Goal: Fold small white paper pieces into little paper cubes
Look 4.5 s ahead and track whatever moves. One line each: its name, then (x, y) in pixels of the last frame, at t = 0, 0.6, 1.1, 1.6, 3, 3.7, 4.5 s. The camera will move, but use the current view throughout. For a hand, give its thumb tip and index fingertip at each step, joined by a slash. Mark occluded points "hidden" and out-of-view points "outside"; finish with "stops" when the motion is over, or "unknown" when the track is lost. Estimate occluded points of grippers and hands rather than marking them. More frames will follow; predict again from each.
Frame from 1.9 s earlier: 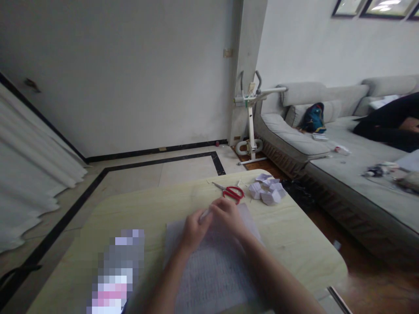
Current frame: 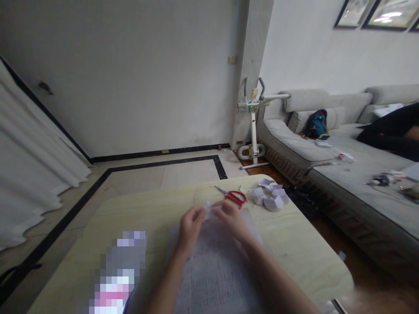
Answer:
small white paper piece: (209, 210) (209, 210) (211, 210) (209, 210) (212, 208) (215, 209) (219, 206)
left hand: (206, 210)/(206, 211) (211, 212)/(211, 210) (208, 211)/(210, 213) (211, 213)/(213, 215) (206, 210)/(207, 215) (210, 213)/(211, 220) (208, 213)/(209, 210)
right hand: (214, 210)/(212, 209) (214, 209)/(212, 208) (215, 206)/(218, 213) (213, 209)/(216, 218) (221, 202)/(221, 214) (214, 208)/(217, 216) (218, 207)/(218, 208)

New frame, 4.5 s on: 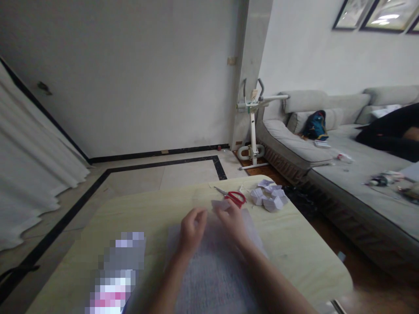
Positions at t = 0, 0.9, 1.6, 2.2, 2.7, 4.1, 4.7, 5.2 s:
small white paper piece: (219, 207) (206, 206) (204, 206) (205, 209) (209, 208) stops
right hand: (218, 208)/(218, 209) (210, 216)/(209, 210) (210, 216)/(204, 209) (208, 217)/(204, 215) (215, 206)/(214, 209) (215, 206)/(214, 215) stops

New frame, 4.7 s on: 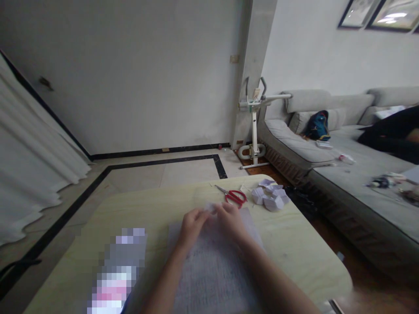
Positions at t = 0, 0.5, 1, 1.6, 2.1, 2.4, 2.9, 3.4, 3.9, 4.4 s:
left hand: (210, 210)/(212, 215) (209, 211)/(212, 217) (209, 211)/(211, 215) (210, 212)/(212, 220) (210, 213)/(211, 222) (211, 213)/(212, 224) (212, 215)/(213, 225) (212, 213)/(211, 204) (210, 216)/(209, 202) (212, 214)/(210, 212)
right hand: (216, 205)/(214, 213) (218, 204)/(214, 214) (215, 206)/(214, 215) (214, 207)/(216, 215) (213, 209)/(215, 217) (220, 203)/(219, 213) (224, 202)/(222, 215) (214, 208)/(214, 211) (215, 212)/(211, 210) (216, 214)/(218, 216)

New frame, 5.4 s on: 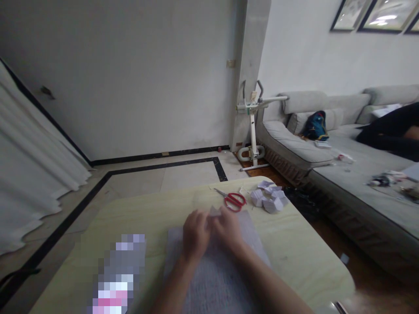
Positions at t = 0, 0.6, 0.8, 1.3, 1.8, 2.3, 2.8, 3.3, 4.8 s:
left hand: (211, 218)/(210, 218) (207, 217)/(205, 210) (203, 214)/(204, 210) (204, 213)/(207, 211) (207, 214)/(206, 208) (207, 214)/(203, 206) (208, 215)/(207, 211) stops
right hand: (216, 219)/(219, 222) (212, 216)/(214, 216) (214, 215)/(211, 211) (215, 213)/(208, 212) (217, 215)/(210, 212) (216, 219)/(211, 217) (212, 217)/(212, 207) (216, 215)/(213, 210) (212, 215)/(211, 218)

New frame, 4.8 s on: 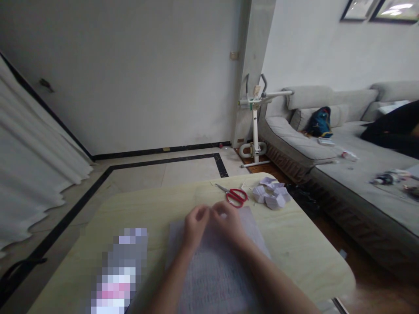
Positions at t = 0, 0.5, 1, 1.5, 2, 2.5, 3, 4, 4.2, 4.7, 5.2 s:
left hand: (210, 210)/(210, 208) (209, 209)/(209, 206) (205, 207)/(204, 203) (208, 210)/(209, 208) (211, 212)/(211, 215) (212, 212)/(211, 222) (206, 209)/(206, 217) (205, 207)/(201, 199) (206, 208)/(208, 207) (212, 212)/(210, 205) (211, 211)/(211, 205)
right hand: (214, 211)/(213, 214) (215, 214)/(210, 213) (215, 210)/(216, 217) (215, 207)/(213, 212) (217, 203)/(218, 211) (218, 203)/(217, 209) (214, 206)/(213, 213) (211, 215)/(209, 210) (212, 211)/(211, 208) (216, 205)/(216, 210) (215, 210)/(214, 208)

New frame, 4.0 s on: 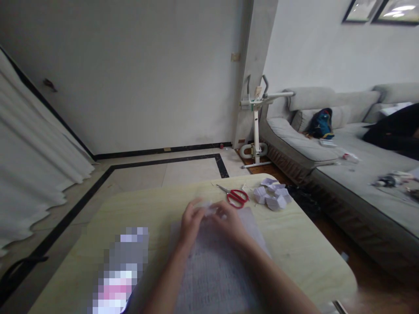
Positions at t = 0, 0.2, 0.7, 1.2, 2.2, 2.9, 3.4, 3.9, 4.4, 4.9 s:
left hand: (205, 207)/(202, 199) (207, 208)/(209, 207) (213, 212)/(211, 205) (212, 211)/(212, 205) (207, 209)/(210, 206) (209, 208)/(210, 204) (212, 212)/(211, 208) (211, 211)/(212, 211) stops
right hand: (212, 215)/(210, 210) (213, 211)/(211, 208) (217, 205)/(217, 210) (216, 210)/(215, 208) (215, 214)/(212, 206) (212, 210)/(211, 208) (215, 206)/(214, 210) stops

